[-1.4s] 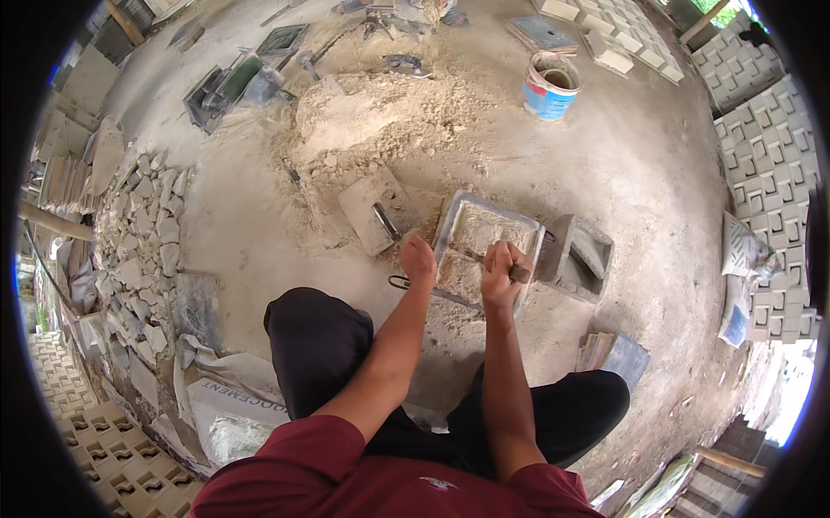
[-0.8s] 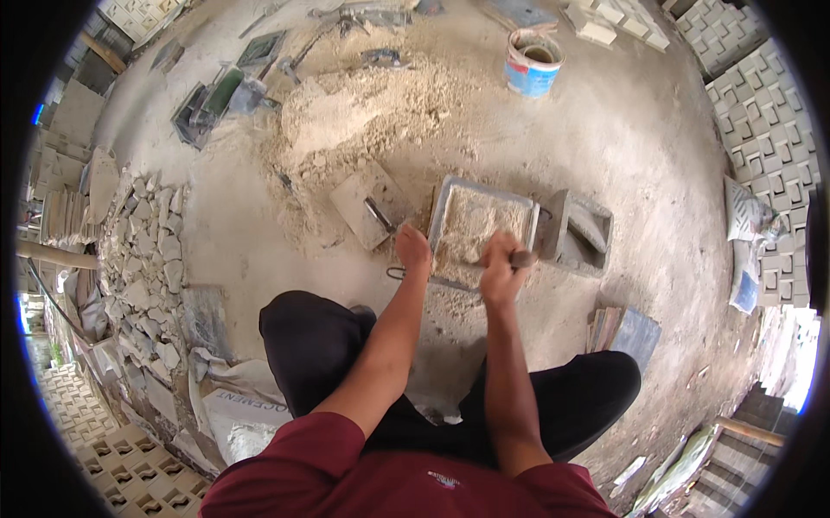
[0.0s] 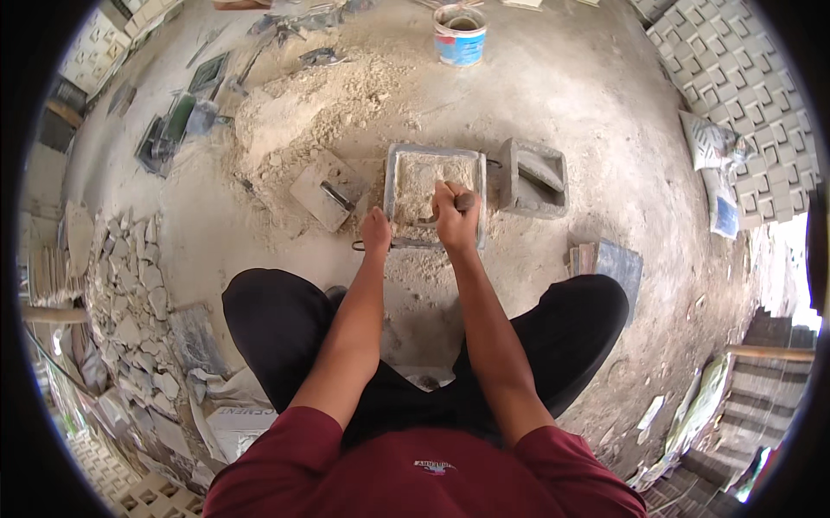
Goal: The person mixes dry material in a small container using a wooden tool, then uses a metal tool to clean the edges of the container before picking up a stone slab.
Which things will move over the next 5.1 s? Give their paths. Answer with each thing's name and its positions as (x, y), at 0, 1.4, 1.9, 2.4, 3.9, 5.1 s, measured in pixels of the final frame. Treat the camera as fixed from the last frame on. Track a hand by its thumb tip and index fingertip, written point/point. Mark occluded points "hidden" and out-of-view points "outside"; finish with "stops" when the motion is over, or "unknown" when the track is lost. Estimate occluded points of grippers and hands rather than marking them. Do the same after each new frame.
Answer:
wooden-handled tamping tool: (447, 210) (459, 221) (410, 223) (332, 227) (315, 264) (315, 264)
flat rectangular float with handle: (329, 190) (329, 190) (329, 190) (329, 190) (336, 243) (346, 202)
left hand: (380, 199)/(384, 219) (394, 221)/(382, 212) (384, 223)/(382, 188) (344, 227)/(342, 232) (281, 270)/(276, 267) (277, 256)/(272, 254)
right hand: (444, 179)/(448, 205) (456, 191)/(456, 211) (399, 142)/(402, 179) (334, 163)/(345, 183) (325, 234)/(331, 239) (342, 198)/(356, 199)

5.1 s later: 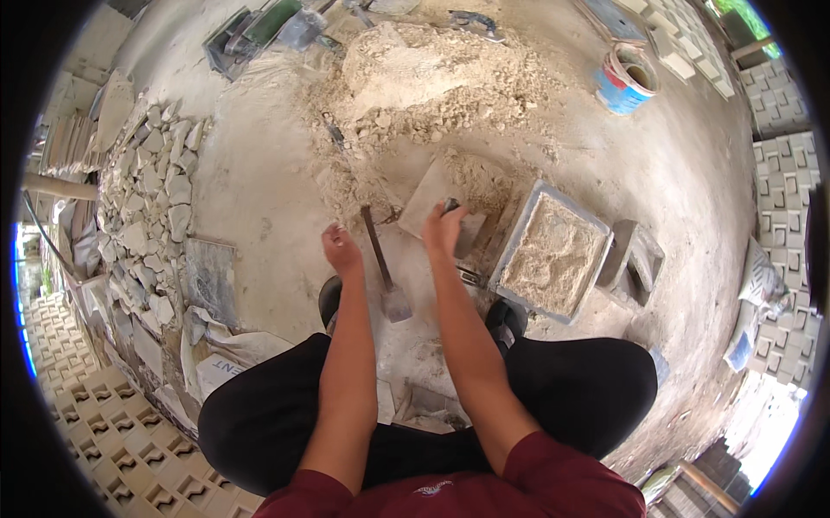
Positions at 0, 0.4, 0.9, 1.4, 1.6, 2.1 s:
wooden-handled tamping tool: (383, 265) (377, 251) (370, 240) (380, 248) stops
flat rectangular float with handle: (444, 207) (431, 179) (409, 156) (465, 170) (536, 207) (597, 281)
left hand: (337, 232)/(331, 227) (375, 231)/(361, 224) (374, 232)/(362, 222) (379, 193)/(373, 185) (445, 187)/(436, 177) (541, 248)/(528, 222)
right hand: (442, 202)/(455, 207) (427, 177)/(441, 173) (400, 150)/(414, 154) (464, 171)/(477, 180) (546, 214)/(550, 223) (593, 285)/(601, 283)

